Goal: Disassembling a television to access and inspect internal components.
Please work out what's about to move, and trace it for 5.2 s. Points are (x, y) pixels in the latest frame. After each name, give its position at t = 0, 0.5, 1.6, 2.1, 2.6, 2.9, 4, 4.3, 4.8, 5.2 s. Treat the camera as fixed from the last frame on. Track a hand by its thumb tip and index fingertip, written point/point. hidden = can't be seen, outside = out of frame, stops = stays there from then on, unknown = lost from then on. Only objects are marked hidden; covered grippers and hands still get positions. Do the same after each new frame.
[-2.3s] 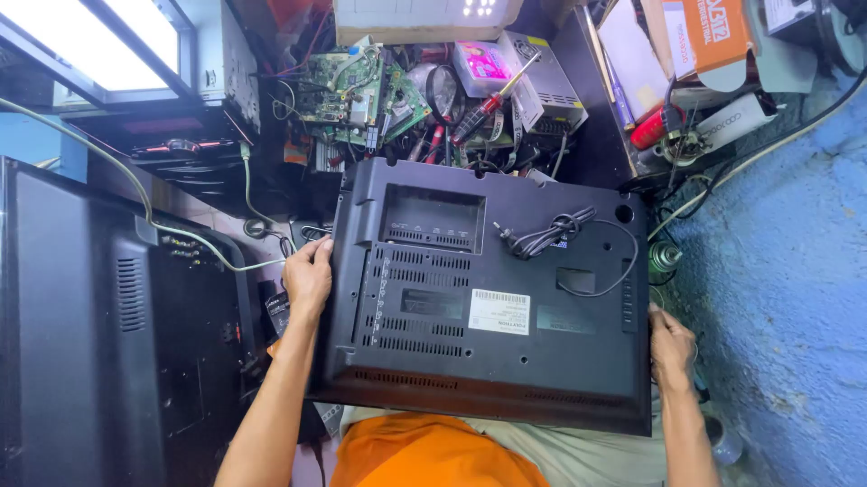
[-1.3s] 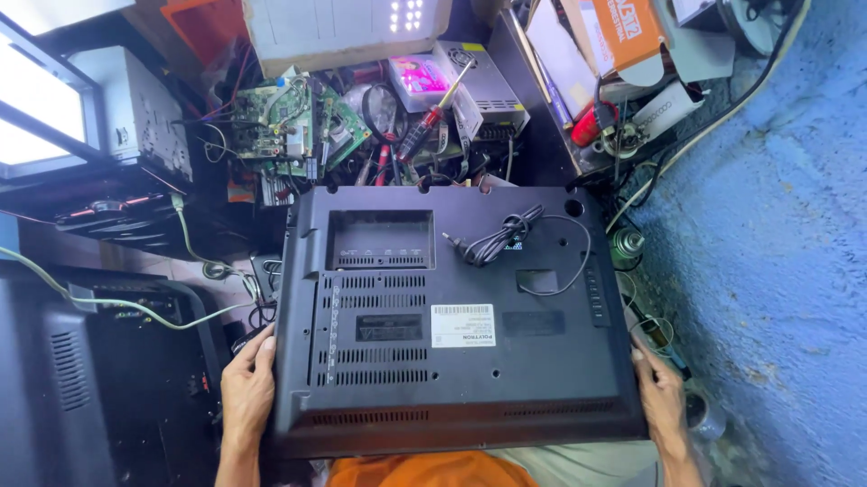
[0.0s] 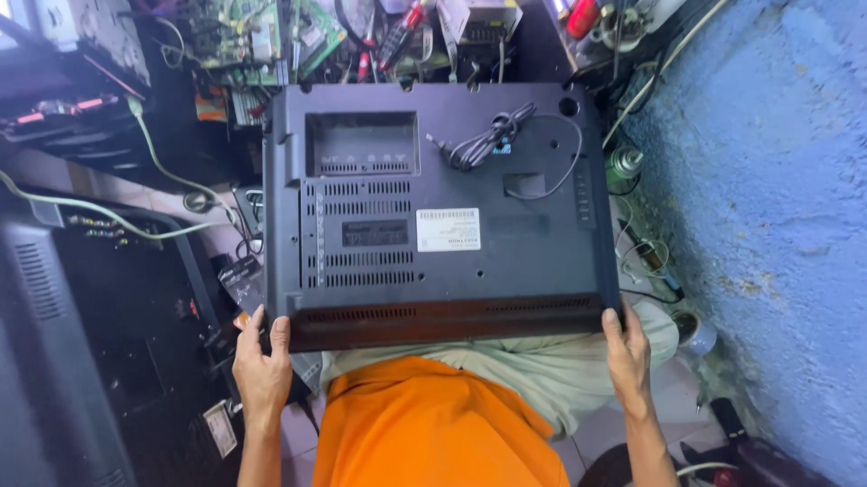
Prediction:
left hand: (284, 318)/(263, 306) (309, 321)/(269, 304) (318, 232)/(280, 232) (327, 242)/(279, 236) (329, 249)/(276, 233) (330, 248)/(277, 231) (328, 244)/(277, 228) (308, 253)/(275, 237) (273, 339)/(276, 324) (271, 348)/(272, 331)
right hand: (603, 303)/(614, 289) (577, 320)/(618, 294) (566, 250)/(607, 226) (572, 249)/(610, 224) (580, 263)/(617, 230) (579, 261)/(616, 227) (576, 262)/(612, 228) (607, 268)/(620, 242) (630, 322)/(630, 301) (628, 323)/(623, 308)

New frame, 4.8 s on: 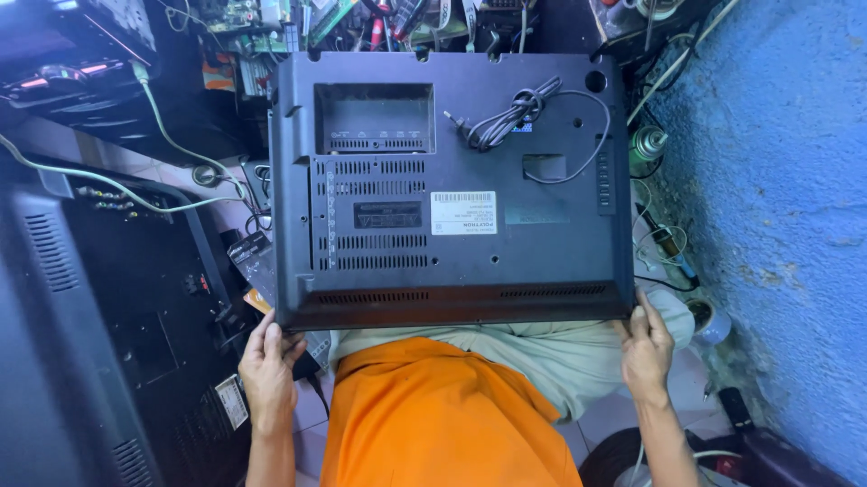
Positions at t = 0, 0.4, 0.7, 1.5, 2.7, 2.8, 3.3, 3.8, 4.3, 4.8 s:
left hand: (272, 327)/(275, 311) (270, 336)/(271, 318) (264, 337)/(285, 330) (257, 341)/(285, 325) (368, 341)/(364, 336) (369, 342)/(365, 334) (252, 337)/(291, 320) (254, 333)/(282, 325) (263, 310)/(260, 304) (307, 250)/(274, 218)
right hand: (639, 312)/(639, 291) (636, 314)/(631, 298) (632, 315)/(624, 303) (634, 316)/(617, 305) (488, 338)/(488, 329) (488, 339)/(491, 332) (487, 336)/(484, 332) (486, 335)/(484, 337) (519, 357)/(509, 362) (610, 244)/(626, 218)

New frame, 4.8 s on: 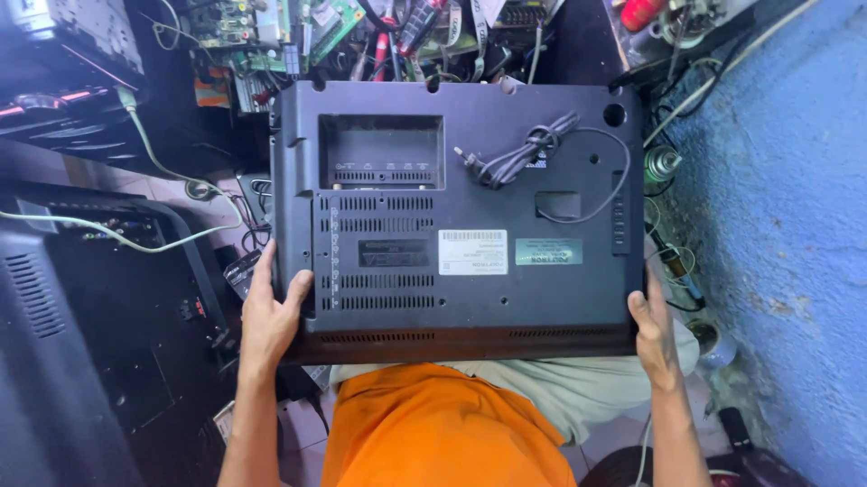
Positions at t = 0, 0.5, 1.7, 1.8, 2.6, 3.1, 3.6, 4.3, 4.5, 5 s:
left hand: (309, 271)/(273, 235) (314, 265)/(271, 236) (322, 270)/(278, 239) (322, 269)/(278, 240) (326, 265)/(280, 242) (321, 267)/(284, 237) (300, 240)/(285, 231) (296, 228)/(286, 229) (296, 225)/(281, 231) (304, 231)/(282, 229)
right hand: (628, 275)/(643, 242) (625, 273)/(649, 237) (630, 281)/(635, 235) (630, 279)/(634, 234) (630, 272)/(633, 231) (632, 281)/(640, 237) (628, 279)/(644, 237) (637, 271)/(647, 237) (645, 271)/(649, 241) (658, 267)/(674, 249)

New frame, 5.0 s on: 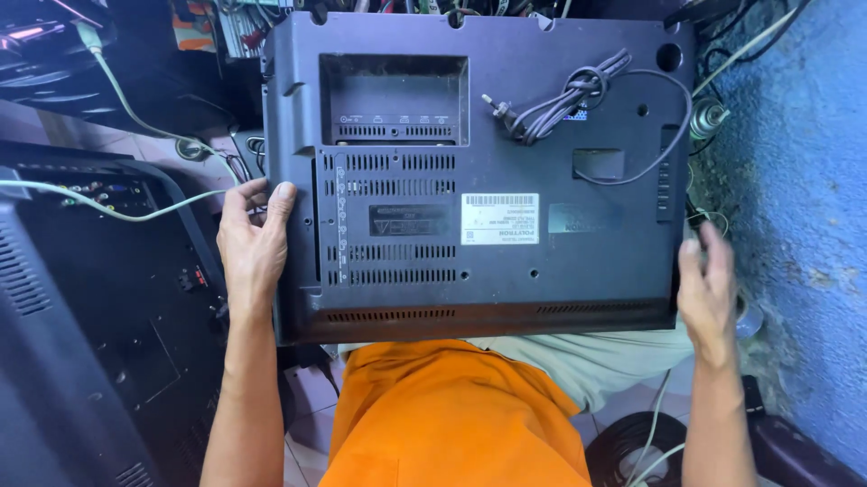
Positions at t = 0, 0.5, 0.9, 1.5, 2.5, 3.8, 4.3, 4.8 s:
black television back cover: (478, 179) (472, 179) (473, 190) (479, 182) (488, 192) (477, 185) (464, 186) (463, 190)
left hand: (290, 189)/(267, 187) (275, 258)/(258, 236) (296, 269)/(270, 242) (268, 269)/(262, 246) (277, 281)/(255, 241) (268, 249)/(263, 237) (168, 261)/(228, 217) (183, 239)/(220, 214)
right hand: (689, 246)/(708, 226) (609, 325)/(683, 259) (627, 320)/(681, 267) (722, 287)/(704, 257) (722, 279)/(717, 249) (691, 285)/(694, 256) (764, 278)/(707, 241) (748, 267)/(712, 240)

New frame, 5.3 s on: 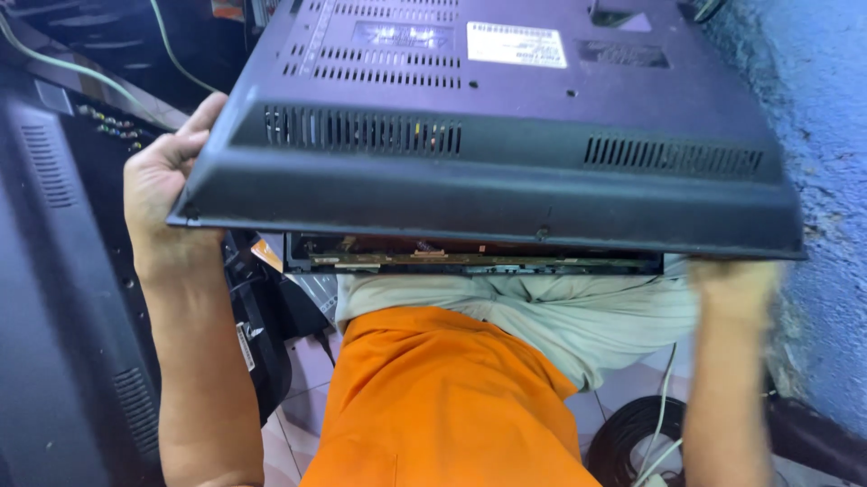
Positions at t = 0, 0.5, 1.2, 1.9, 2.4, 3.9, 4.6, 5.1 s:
black television back cover: (494, 74) (493, 70) (507, 63) (496, 32) (498, 25) (501, 13) (498, 24) (512, 51)
left hand: (198, 138)/(214, 108) (194, 147)/(203, 119) (202, 122)/(210, 76) (233, 87)/(228, 77) (234, 45)/(224, 71) (270, 20)/(221, 13) (284, 11)/(233, 6) (297, 36)/(243, 26)
right hand: (742, 209)/(720, 196) (542, 233)/(542, 224) (565, 254)/(569, 250) (773, 105)/(783, 81) (747, 69)/(795, 48) (754, 84)/(798, 32) (759, 78)/(790, 38) (747, 119)/(789, 66)

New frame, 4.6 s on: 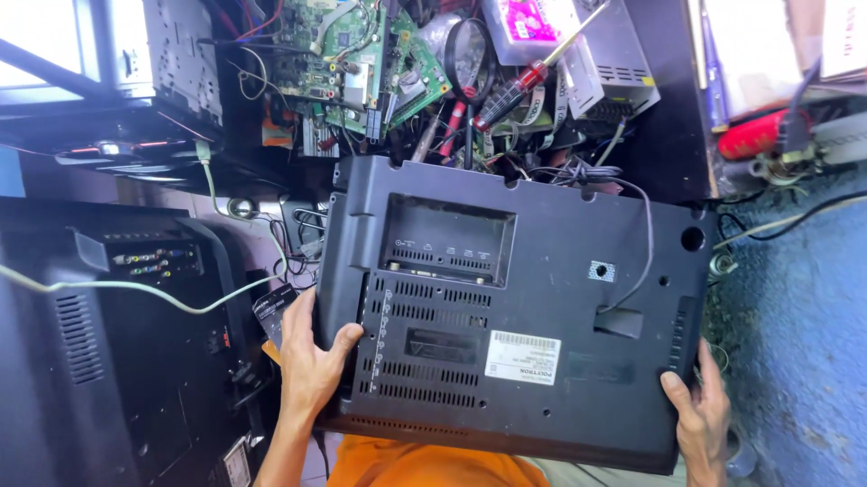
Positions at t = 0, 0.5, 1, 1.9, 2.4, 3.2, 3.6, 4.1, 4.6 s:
black television back cover: (504, 322) (511, 321) (518, 322) (519, 326) (523, 325) (522, 333) (527, 324) (517, 312) (507, 317)
left hand: (361, 327)/(317, 289) (364, 325)/(318, 290) (362, 321)/(316, 290) (356, 321)/(317, 292) (356, 319)/(322, 292) (450, 293)/(427, 263) (439, 304)/(419, 266) (457, 425)/(456, 380) (443, 434)/(439, 403)
right hand: (671, 380)/(696, 343) (666, 384)/(698, 343) (673, 391)/(699, 338) (677, 400)/(689, 344) (683, 398)/(697, 345) (703, 385)/(728, 343) (701, 375)/(722, 333) (528, 286)/(551, 248) (448, 320)/(451, 286)

